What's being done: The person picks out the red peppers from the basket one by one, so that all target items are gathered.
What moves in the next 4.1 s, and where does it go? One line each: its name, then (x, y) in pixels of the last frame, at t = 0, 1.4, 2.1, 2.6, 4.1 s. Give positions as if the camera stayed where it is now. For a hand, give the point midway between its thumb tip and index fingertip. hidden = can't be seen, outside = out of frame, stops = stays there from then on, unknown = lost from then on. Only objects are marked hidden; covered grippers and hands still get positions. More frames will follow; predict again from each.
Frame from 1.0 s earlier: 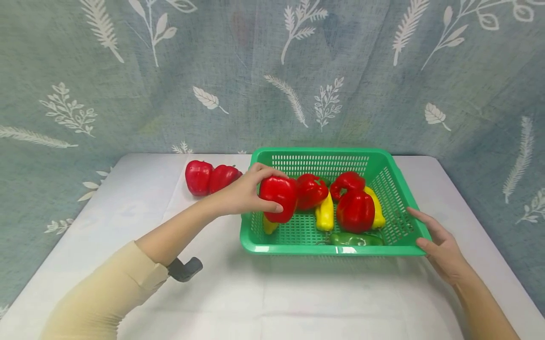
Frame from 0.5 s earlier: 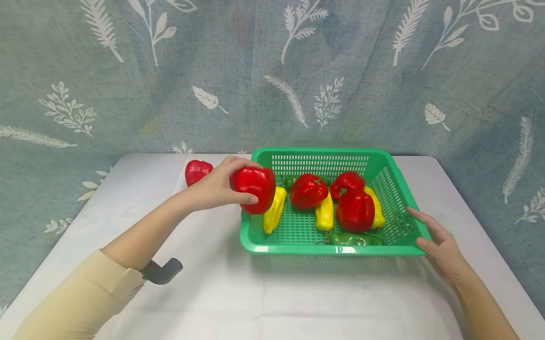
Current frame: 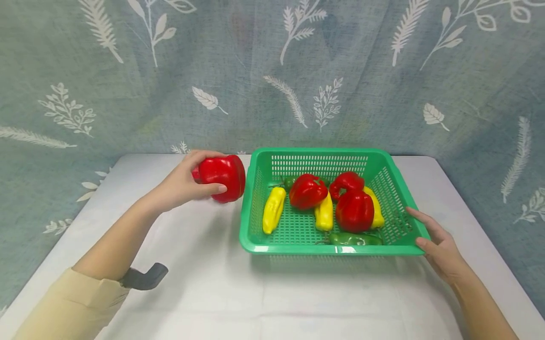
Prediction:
red bell pepper: (221, 178) (167, 196) (168, 180) (171, 178) (172, 177)
left hand: (215, 173) (162, 190) (160, 174) (158, 171) (174, 130)

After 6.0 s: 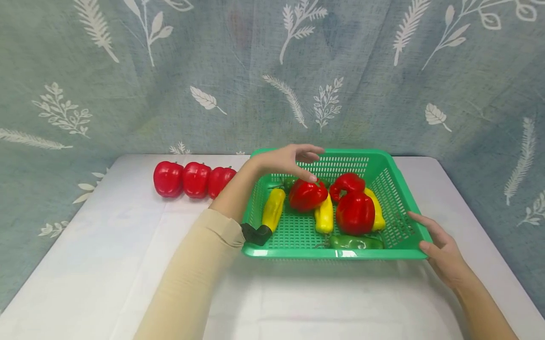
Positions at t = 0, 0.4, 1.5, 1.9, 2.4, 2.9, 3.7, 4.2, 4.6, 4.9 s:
red bell pepper: (308, 195) (308, 195) (311, 191) (313, 186) (312, 170) (301, 160) (265, 193) (227, 220) (206, 226) (210, 227)
left hand: (310, 165) (308, 178) (305, 187) (306, 182) (304, 167) (291, 152) (252, 183) (214, 211) (194, 219) (198, 218)

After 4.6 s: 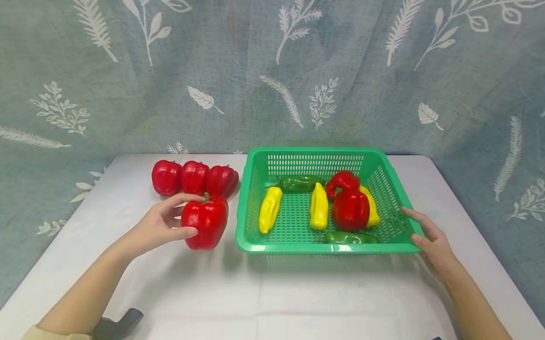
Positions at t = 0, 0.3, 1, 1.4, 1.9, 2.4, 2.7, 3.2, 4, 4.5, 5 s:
red bell pepper: (204, 222) (212, 223) (219, 218) (218, 214) stops
left hand: (192, 215) (196, 216) (201, 212) (199, 208) (192, 202) (193, 183) (209, 173) (248, 153) (324, 154) (351, 194) (347, 214)

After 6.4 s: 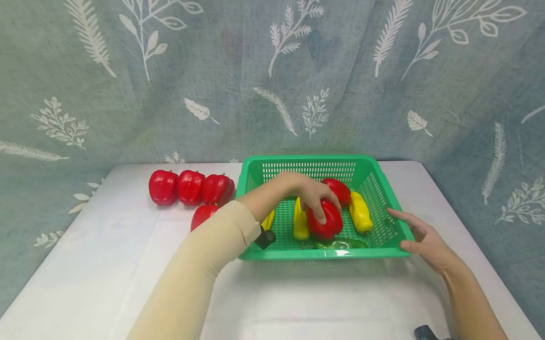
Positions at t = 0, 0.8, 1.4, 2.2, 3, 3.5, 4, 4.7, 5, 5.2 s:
red bell pepper: (324, 218) (305, 225) (302, 210) (295, 174) (249, 171) (213, 186) (187, 198) (170, 212) (170, 219) (171, 221)
left hand: (320, 218) (299, 225) (299, 210) (287, 170) (241, 170) (207, 184) (183, 192) (163, 207) (165, 215) (166, 217)

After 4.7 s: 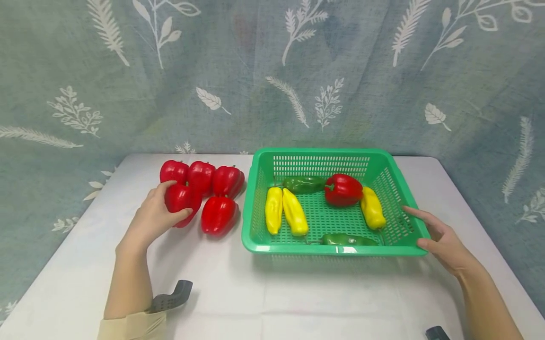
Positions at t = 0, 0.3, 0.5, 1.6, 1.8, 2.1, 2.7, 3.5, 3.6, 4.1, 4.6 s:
red bell pepper: (183, 203) (183, 210) (184, 212) (189, 211) (193, 209) stops
left hand: (174, 197) (176, 205) (177, 207) (182, 202) (180, 196) (185, 192) (214, 182) (247, 153) (249, 148) (267, 136) (296, 135)

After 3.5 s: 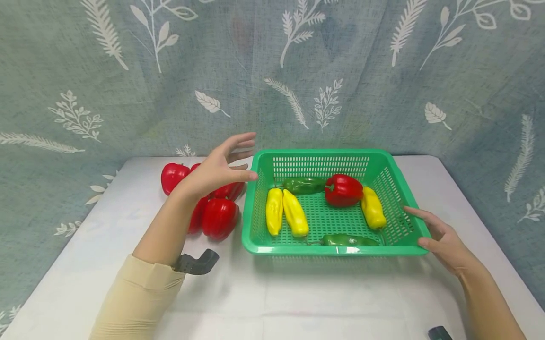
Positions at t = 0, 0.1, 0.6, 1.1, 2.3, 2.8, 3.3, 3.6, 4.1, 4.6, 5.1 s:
red bell pepper: (343, 191) (343, 191) (343, 191) (343, 191) (344, 190) (344, 192) (347, 199) (347, 197) (348, 201) (350, 200) (351, 204)
left hand: (245, 155) (248, 151) (266, 137) (294, 136) (335, 179) (334, 189) (336, 189) (337, 184) (340, 197) (338, 196) (347, 205)

